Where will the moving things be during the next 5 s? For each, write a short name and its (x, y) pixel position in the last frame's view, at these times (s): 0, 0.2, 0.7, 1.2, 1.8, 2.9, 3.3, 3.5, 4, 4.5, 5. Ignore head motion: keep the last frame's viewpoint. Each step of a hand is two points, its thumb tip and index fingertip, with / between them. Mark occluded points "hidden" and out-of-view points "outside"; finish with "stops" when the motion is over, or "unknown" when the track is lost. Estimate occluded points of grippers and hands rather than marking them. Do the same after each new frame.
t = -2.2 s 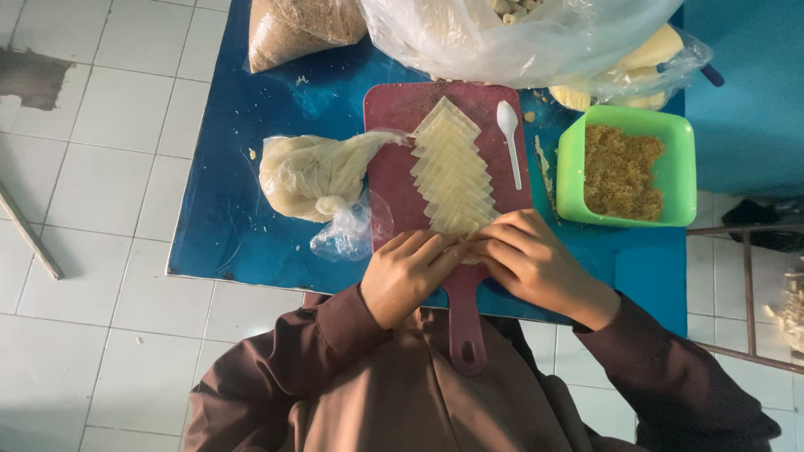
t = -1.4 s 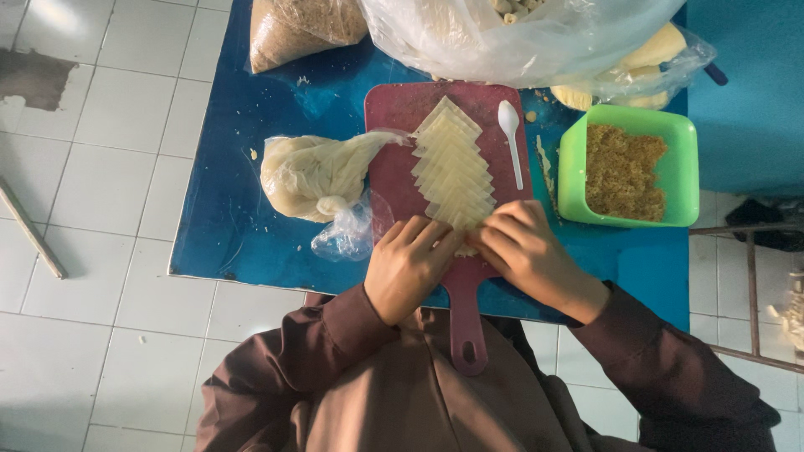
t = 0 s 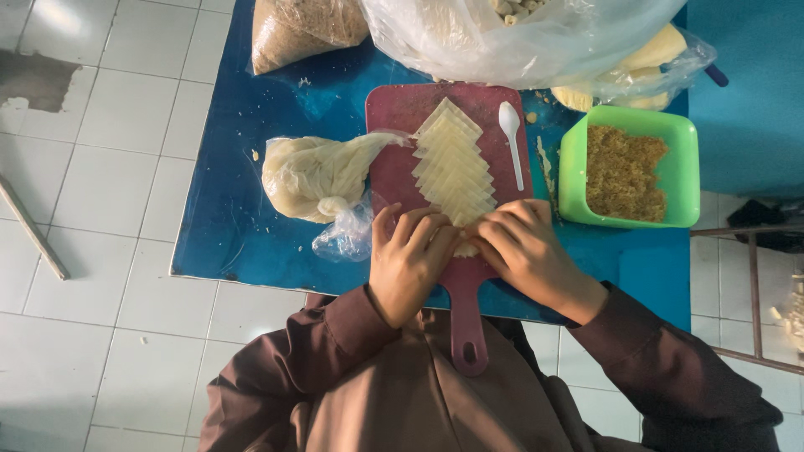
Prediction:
thin pale spring roll wrapper: (465, 235) (465, 233) (465, 232) (463, 227) (457, 214) hidden hidden hidden hidden hidden hidden
left hand: (454, 243)/(456, 226) (453, 243)/(455, 226) (456, 240)/(456, 221) (451, 247)/(451, 217) (441, 248)/(445, 209) (443, 249)/(433, 228) (447, 248)/(431, 232) (448, 245)/(435, 234) (443, 248)/(426, 239) (440, 245)/(432, 239) (445, 239)/(437, 235)
right hand: (474, 245)/(469, 227) (475, 243)/(467, 225) (473, 243)/(475, 228) (474, 231)/(472, 219) (471, 230)/(464, 206) (609, 152)/(604, 134) (582, 179)/(585, 159) (581, 178)/(586, 163) (617, 165)/(619, 152) (464, 244)/(463, 233) (473, 246)/(465, 229)

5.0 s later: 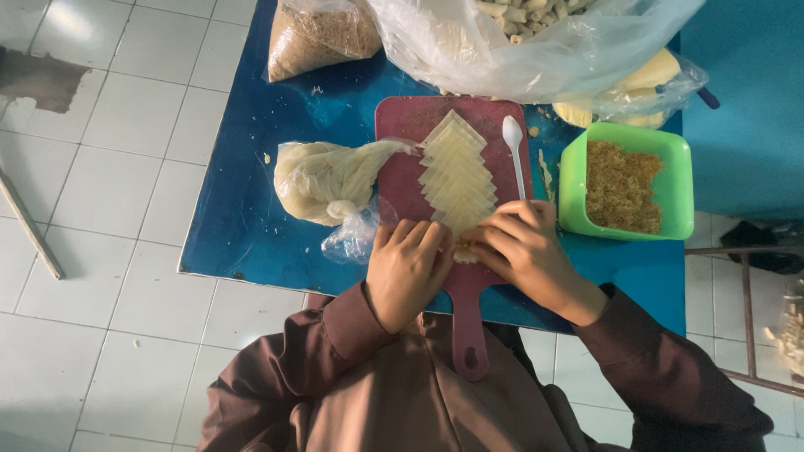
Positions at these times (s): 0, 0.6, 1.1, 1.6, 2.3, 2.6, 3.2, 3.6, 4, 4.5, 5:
thin pale spring roll wrapper: (462, 244) (464, 242) (468, 241) (472, 241) (481, 244) (480, 242) (473, 245) (476, 243) (473, 245) (469, 246) (476, 249)
left hand: (449, 245)/(441, 240) (456, 246)/(448, 240) (461, 247)/(454, 239) (458, 243)/(457, 231) (469, 249)/(469, 237) (466, 250)/(468, 233) (465, 251)/(464, 231) (466, 250)/(467, 230) (469, 254)/(467, 229) (459, 261)/(457, 239) (454, 259)/(466, 247)
right hand: (476, 253)/(469, 236) (469, 253)/(465, 236) (482, 251)/(486, 241) (485, 246)/(492, 238) (500, 248)/(508, 235) (498, 244)/(501, 229) (485, 253)/(485, 242) (490, 252)/(491, 237) (493, 261)/(478, 244) (494, 264)/(477, 248) (491, 257)/(480, 245)

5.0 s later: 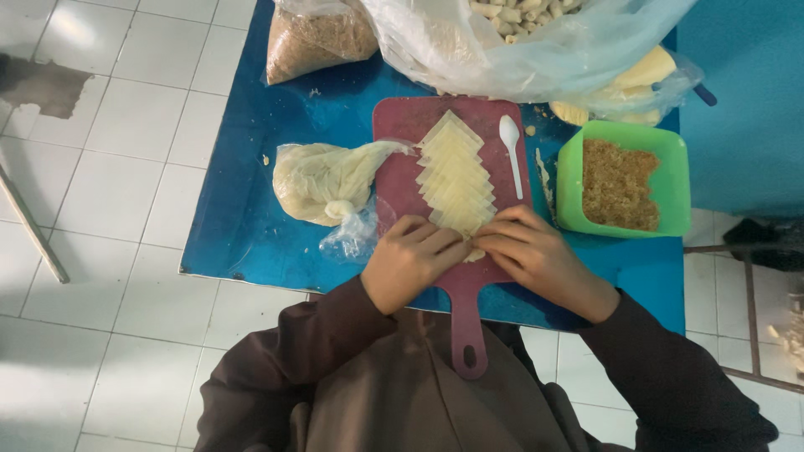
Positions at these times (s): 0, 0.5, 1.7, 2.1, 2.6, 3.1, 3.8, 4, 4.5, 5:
thin pale spring roll wrapper: (472, 245) (464, 239) (469, 234) (468, 237) (468, 235) (465, 230) (465, 222) (467, 227) (462, 221) (462, 210)
left hand: (452, 257)/(463, 244) (459, 244)/(454, 237) (460, 240)/(459, 227) (448, 249)/(457, 237) (453, 248)/(459, 231) (457, 234)/(456, 223) (455, 247)/(454, 218) (462, 248)/(461, 215) (454, 252)/(461, 215) (452, 247)/(454, 203)
right hand: (489, 255)/(478, 242) (465, 256)/(472, 236) (479, 243)/(478, 225) (481, 247)/(477, 234) (478, 243)/(475, 228) (476, 233)/(481, 223) (476, 229)/(474, 218) (477, 239)/(476, 221) (478, 228)/(474, 213) (481, 222)/(473, 204)

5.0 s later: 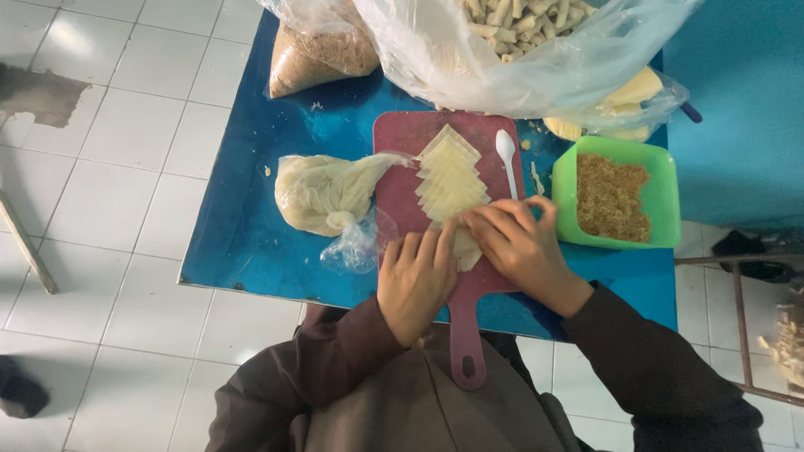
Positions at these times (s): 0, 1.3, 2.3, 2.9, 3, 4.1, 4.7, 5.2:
left hand: (449, 258)/(452, 216) (440, 256)/(427, 238) (439, 256)/(436, 231) (441, 243)/(438, 221) (442, 243)/(439, 220) (453, 258)/(461, 232) (458, 255)/(460, 223) (444, 268)/(452, 248)
right hand: (478, 235)/(470, 216) (588, 186)/(599, 174) (540, 209)/(545, 199) (464, 256)/(455, 237) (467, 254)/(457, 238) (489, 241)/(496, 232) (471, 247)/(472, 233) (479, 255)/(471, 245)

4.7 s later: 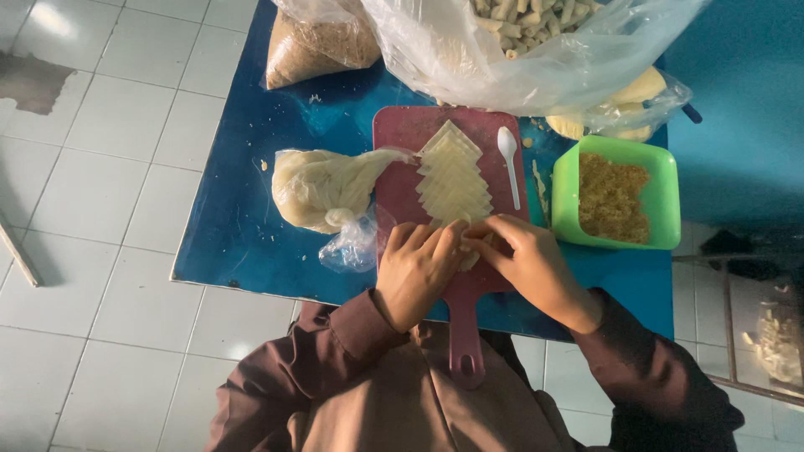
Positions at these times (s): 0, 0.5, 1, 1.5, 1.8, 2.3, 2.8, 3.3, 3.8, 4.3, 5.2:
thin pale spring roll wrapper: (467, 245) (464, 249) (463, 245) (464, 239) (461, 239) (462, 235) (462, 234) (460, 229) (461, 226) (460, 213) (544, 113)
left hand: (460, 254)/(462, 222) (445, 266)/(453, 246) (453, 249)/(449, 238) (452, 245)/(454, 230) (444, 255)/(452, 239) (455, 239)/(452, 231) (457, 245)/(452, 228) (439, 249)/(449, 224) (437, 249)/(449, 221) (445, 235)/(449, 194) (434, 255)/(441, 237)
right hand: (472, 245)/(473, 231) (480, 253)/(472, 243) (471, 261)/(470, 243) (478, 244)/(476, 232) (475, 251)/(472, 239) (477, 242)/(471, 231) (469, 241)/(471, 233) (472, 236)/(474, 229) (477, 237)/(475, 229) (483, 226)/(471, 215) (567, 133)/(558, 108)

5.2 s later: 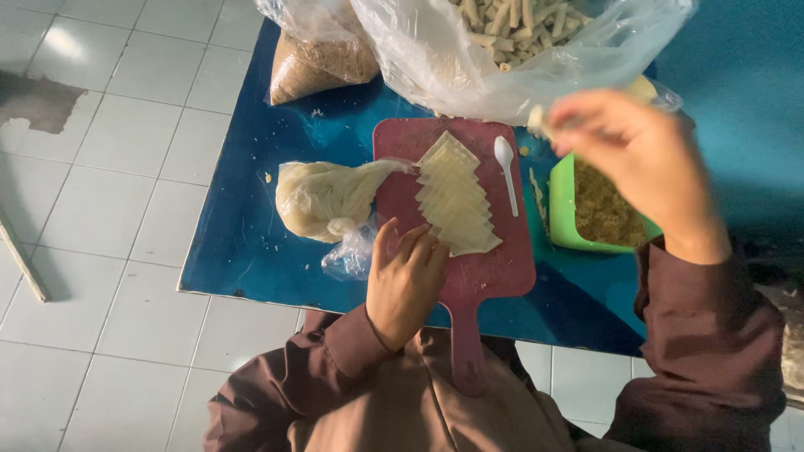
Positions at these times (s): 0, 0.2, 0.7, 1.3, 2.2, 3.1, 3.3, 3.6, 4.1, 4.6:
left hand: (436, 262)/(443, 244) (435, 257)/(441, 236) (444, 243)/(432, 228) (448, 247)/(431, 237) (453, 236)/(444, 232) (453, 241)/(452, 235) (460, 243)/(459, 233) (455, 253)/(457, 237) (446, 265)/(462, 236) (438, 261)/(454, 232)
right hand: (562, 139)/(552, 115) (631, 112)/(642, 110) (581, 214)/(583, 200) (603, 191)/(605, 183) (468, 246)/(463, 231) (478, 240)/(483, 231) (498, 233)/(493, 221) (497, 245)/(506, 233) (477, 241)/(478, 225) (481, 247)/(472, 237)

